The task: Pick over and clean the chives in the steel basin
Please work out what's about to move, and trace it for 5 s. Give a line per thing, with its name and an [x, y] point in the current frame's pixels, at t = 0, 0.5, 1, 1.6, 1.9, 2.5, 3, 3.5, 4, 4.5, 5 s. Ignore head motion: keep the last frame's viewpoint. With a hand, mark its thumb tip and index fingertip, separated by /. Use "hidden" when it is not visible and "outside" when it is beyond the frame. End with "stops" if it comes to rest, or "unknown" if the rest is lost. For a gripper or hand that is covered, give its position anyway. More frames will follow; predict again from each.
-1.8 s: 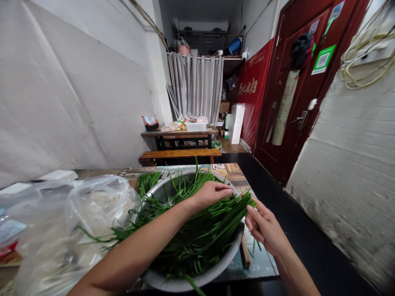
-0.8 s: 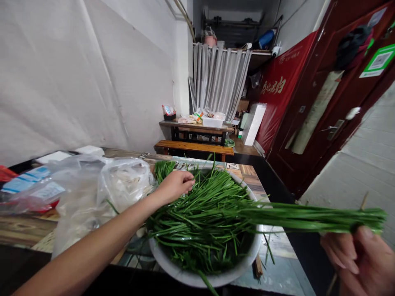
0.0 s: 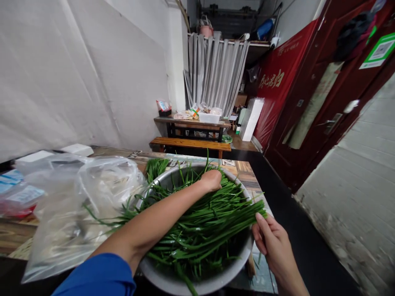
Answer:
bunch of green chives on a bamboo skewer: [228, 224] [227, 222] [225, 223] [221, 217] [220, 218] [220, 219] [221, 218] [222, 217] [223, 218] [224, 220] [226, 227]
left hand: [221, 188]/[219, 185] [217, 187]/[218, 187] [222, 187]/[222, 185] [236, 187]/[238, 188] [235, 186]/[239, 185] [236, 191]/[239, 187] [224, 184]/[234, 181] [220, 185]/[220, 186] [212, 171]/[211, 173] [216, 184]/[211, 183] [220, 212]/[220, 187]
right hand: [256, 214]/[258, 233] [256, 214]/[257, 231] [253, 210]/[255, 228] [244, 200]/[248, 215] [243, 201]/[246, 212] [244, 202]/[248, 219] [247, 204]/[244, 200] [247, 204]/[243, 201] [248, 204]/[245, 202] [248, 205]/[245, 204] [256, 217]/[251, 216]

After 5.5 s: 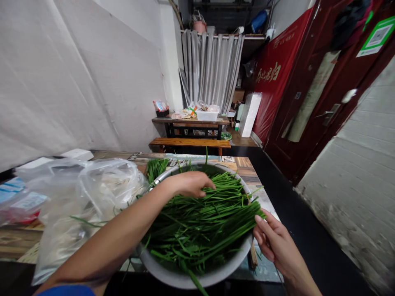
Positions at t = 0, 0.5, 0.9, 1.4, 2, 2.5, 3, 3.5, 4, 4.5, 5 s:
left hand: [207, 198]/[218, 190] [224, 176]/[225, 176] [236, 154]/[238, 150] [238, 188]/[240, 186] [243, 188]/[245, 185] [246, 200]/[247, 196] [228, 190]/[229, 189] [228, 179]/[231, 180] [239, 186]/[237, 179] [243, 190]/[246, 186] [244, 194]/[247, 189]
right hand: [255, 216]/[250, 213] [255, 214]/[251, 214] [256, 208]/[251, 207] [254, 209]/[247, 203] [254, 208]/[247, 204] [253, 208]/[247, 203] [255, 217]/[250, 213] [253, 215]/[251, 216] [251, 213]/[249, 213] [251, 211]/[245, 206] [250, 212]/[244, 208]

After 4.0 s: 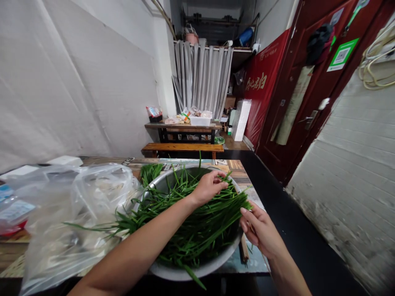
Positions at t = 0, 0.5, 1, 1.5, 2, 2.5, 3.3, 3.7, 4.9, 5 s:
bunch of green chives on a bamboo skewer: [220, 215] [220, 214] [220, 215] [219, 215] [220, 216] [220, 219] [220, 228] [222, 233] [221, 216] [221, 216]
left hand: [230, 185]/[229, 179] [233, 188]/[237, 185] [234, 191]/[238, 188] [233, 190]/[237, 189] [232, 192]/[237, 189] [229, 205]/[241, 198] [240, 210]/[236, 216] [239, 220]/[236, 224] [229, 186]/[229, 186] [230, 186]/[229, 186]
right hand: [241, 207]/[239, 208] [240, 206]/[235, 202] [239, 207]/[235, 204] [239, 207]/[234, 203] [239, 208]/[238, 209] [239, 208]/[238, 207] [251, 234]/[240, 235] [251, 240]/[239, 240] [246, 219]/[238, 213] [247, 219]/[238, 213]

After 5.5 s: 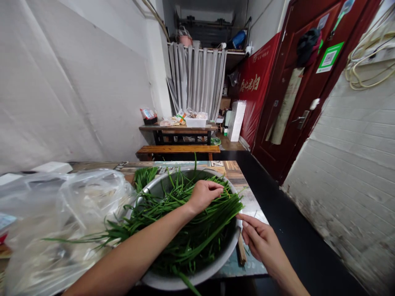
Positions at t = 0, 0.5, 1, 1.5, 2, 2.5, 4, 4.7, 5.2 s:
left hand: [224, 190]/[225, 189] [212, 182]/[215, 182] [213, 186]/[215, 187] [216, 192]/[214, 189] [224, 189]/[225, 188] [226, 191]/[226, 191] [211, 179]/[213, 178] [217, 193]/[217, 195] [225, 190]/[226, 190]
right hand: [242, 222]/[234, 217] [244, 223]/[237, 220] [245, 224]/[237, 221] [245, 225]/[237, 221] [243, 223]/[235, 219] [242, 223]/[234, 219] [244, 223]/[237, 218] [247, 228]/[239, 222] [246, 225]/[237, 220]

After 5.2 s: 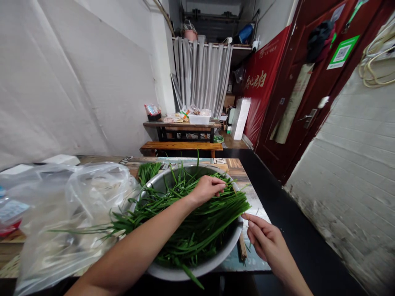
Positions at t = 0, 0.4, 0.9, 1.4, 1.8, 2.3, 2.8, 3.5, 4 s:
bunch of green chives on a bamboo skewer: [221, 217] [222, 216] [224, 221] [223, 222] [224, 220] [216, 227] stops
left hand: [227, 186]/[228, 187] [220, 189]/[224, 189] [214, 160]/[211, 171] [208, 145]/[211, 141] [223, 157]/[217, 168] [235, 173]/[230, 186] [207, 154]/[207, 170] [214, 180]/[218, 182] [215, 191]/[219, 187]
right hand: [248, 222]/[239, 217] [248, 222]/[241, 217] [253, 229]/[246, 223] [251, 227]/[244, 222] [252, 225]/[244, 220] [226, 193]/[227, 178] [203, 188]/[207, 196] [209, 187]/[208, 193] [254, 230]/[246, 222]

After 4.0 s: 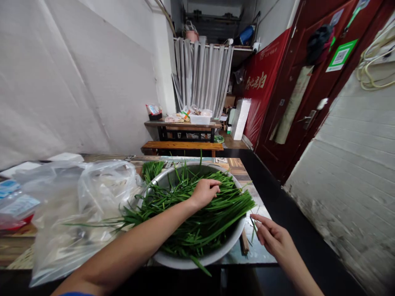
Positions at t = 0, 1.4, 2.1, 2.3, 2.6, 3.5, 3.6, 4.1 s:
left hand: [219, 188]/[223, 184] [238, 199]/[241, 195] [220, 180]/[220, 181] [219, 178]/[223, 179] [225, 185]/[225, 186] [236, 190]/[237, 188] [237, 190]/[238, 188] [238, 195]/[241, 195]

